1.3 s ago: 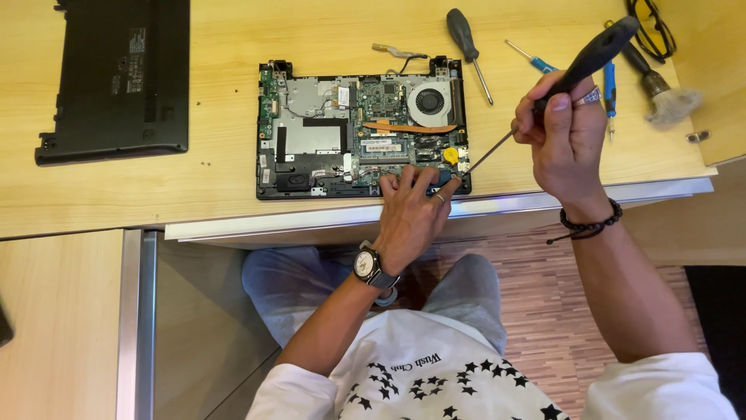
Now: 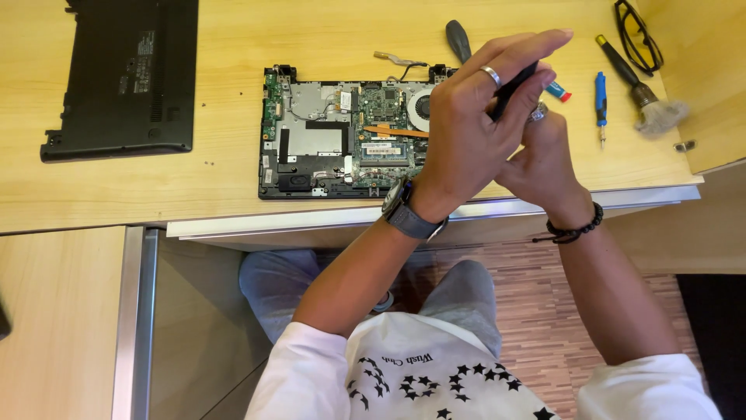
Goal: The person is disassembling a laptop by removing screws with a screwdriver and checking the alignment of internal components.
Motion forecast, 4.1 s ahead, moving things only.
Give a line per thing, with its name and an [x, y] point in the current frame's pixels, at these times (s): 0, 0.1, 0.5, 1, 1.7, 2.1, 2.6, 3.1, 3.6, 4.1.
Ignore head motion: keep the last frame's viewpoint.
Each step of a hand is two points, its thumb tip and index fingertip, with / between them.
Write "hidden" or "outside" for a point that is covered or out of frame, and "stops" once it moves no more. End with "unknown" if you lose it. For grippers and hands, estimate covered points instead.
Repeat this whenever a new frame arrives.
long black-handled screwdriver: [504, 99] [501, 102] [487, 95] [486, 98] [499, 106] [507, 110] [508, 93] [506, 98] [520, 107] [515, 106]
left hand: [543, 71]/[563, 39] [541, 73]/[558, 39] [520, 82]/[526, 43] [522, 84]/[531, 42] [547, 88]/[550, 52] [552, 75]/[569, 46] [552, 68]/[563, 44] [551, 70]/[572, 42] [571, 79]/[584, 55] [571, 77]/[581, 50]
right hand: [487, 142]/[503, 133] [488, 164]/[518, 162] [465, 175]/[502, 183] [468, 173]/[510, 180] [480, 179]/[509, 179] [476, 175]/[507, 180] [462, 172]/[494, 186] [458, 172]/[495, 184] [474, 170]/[503, 181] [471, 169]/[500, 184]

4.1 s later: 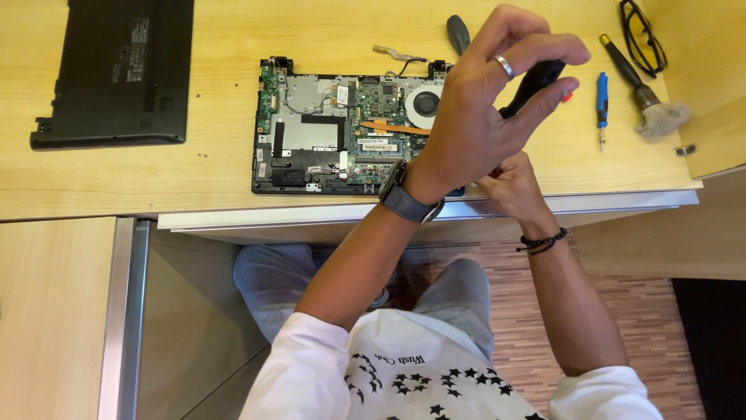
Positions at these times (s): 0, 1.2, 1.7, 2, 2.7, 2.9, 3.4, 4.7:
long black-handled screwdriver: [513, 107] [503, 118] [511, 101] [506, 124] [494, 109] [432, 108] [14, 232] [48, 265]
gray-handled screwdriver: [459, 36] [459, 36] [459, 36] [459, 36] [459, 36] [459, 36] [441, 81] [465, 76]
left hand: [572, 79]/[582, 51] [544, 92]/[565, 63] [530, 95]/[563, 58] [559, 107]/[574, 68] [520, 93]/[538, 50] [423, 92]/[413, 45] outside outside
right hand: [468, 168]/[497, 185] [469, 177]/[493, 187] [469, 171]/[487, 185] [474, 176]/[498, 185] [446, 179]/[474, 188] [454, 175]/[456, 155] [446, 117]/[470, 80] [275, 117]/[273, 116]

